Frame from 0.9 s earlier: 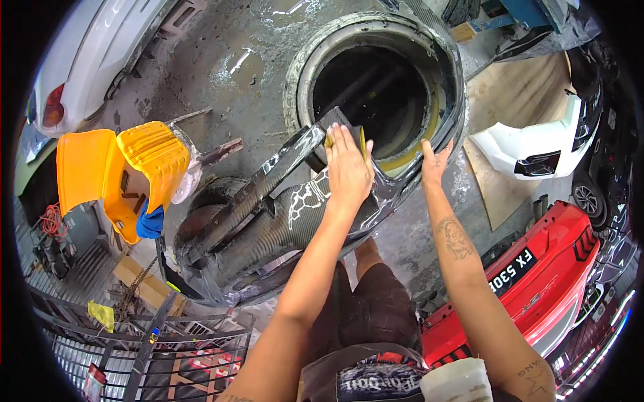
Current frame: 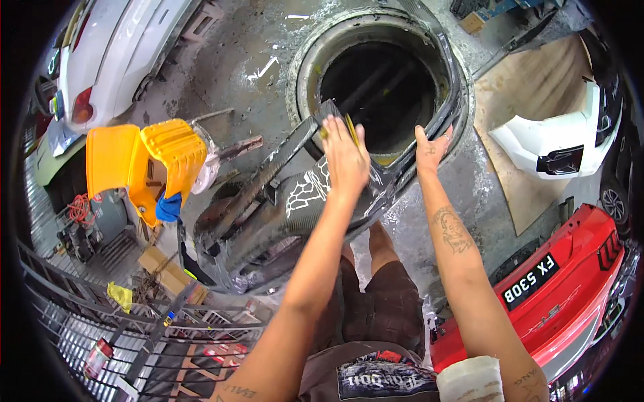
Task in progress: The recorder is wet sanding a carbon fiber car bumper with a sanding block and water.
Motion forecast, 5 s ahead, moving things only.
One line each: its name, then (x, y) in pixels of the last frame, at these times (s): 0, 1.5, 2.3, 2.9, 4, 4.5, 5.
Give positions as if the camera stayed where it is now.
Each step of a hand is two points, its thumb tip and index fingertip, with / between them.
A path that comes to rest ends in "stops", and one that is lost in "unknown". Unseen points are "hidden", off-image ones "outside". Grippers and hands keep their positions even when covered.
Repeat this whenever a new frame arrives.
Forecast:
yellow sanding block with sandpaper: (342, 131) (330, 132) (371, 159) (370, 161) (339, 133) (367, 158) (324, 123)
left hand: (357, 124)/(334, 113) (335, 119)/(335, 122) (370, 145)/(353, 138) (373, 144)/(352, 130) (352, 121)/(338, 121) (361, 134)/(346, 131) (330, 118)/(325, 121)
right hand: (415, 124)/(451, 122) (367, 141)/(371, 129) (365, 130)/(373, 120) (363, 120)/(372, 119) (373, 142)/(371, 128) (367, 138)/(370, 127) (370, 151)/(372, 139)

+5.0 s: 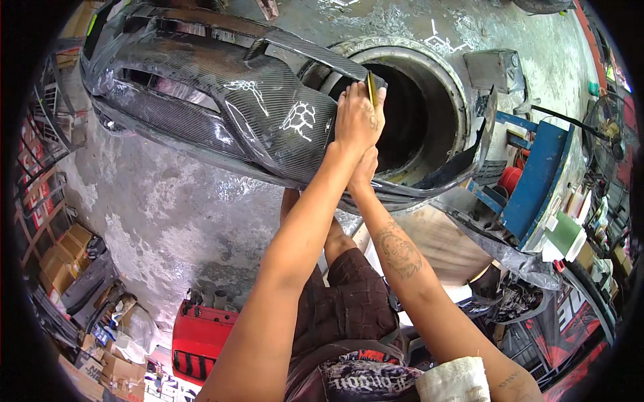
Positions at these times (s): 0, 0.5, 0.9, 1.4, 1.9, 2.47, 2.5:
yellow sanding block with sandpaper: (369, 90) (380, 87) (389, 109) (367, 140) (369, 117) (228, 255) (226, 267)
left hand: (383, 97)/(368, 89) (395, 91)/(370, 84) (400, 96)/(375, 95) (382, 132)/(363, 112) (392, 131)/(383, 103) (229, 249)/(245, 259) (227, 262)/(243, 268)
right hand: (344, 141)/(353, 138) (339, 147)/(349, 142) (346, 145)/(357, 145) (352, 142)/(363, 140) (375, 133)/(380, 123) (383, 107)/(367, 105) (379, 113)/(368, 110)

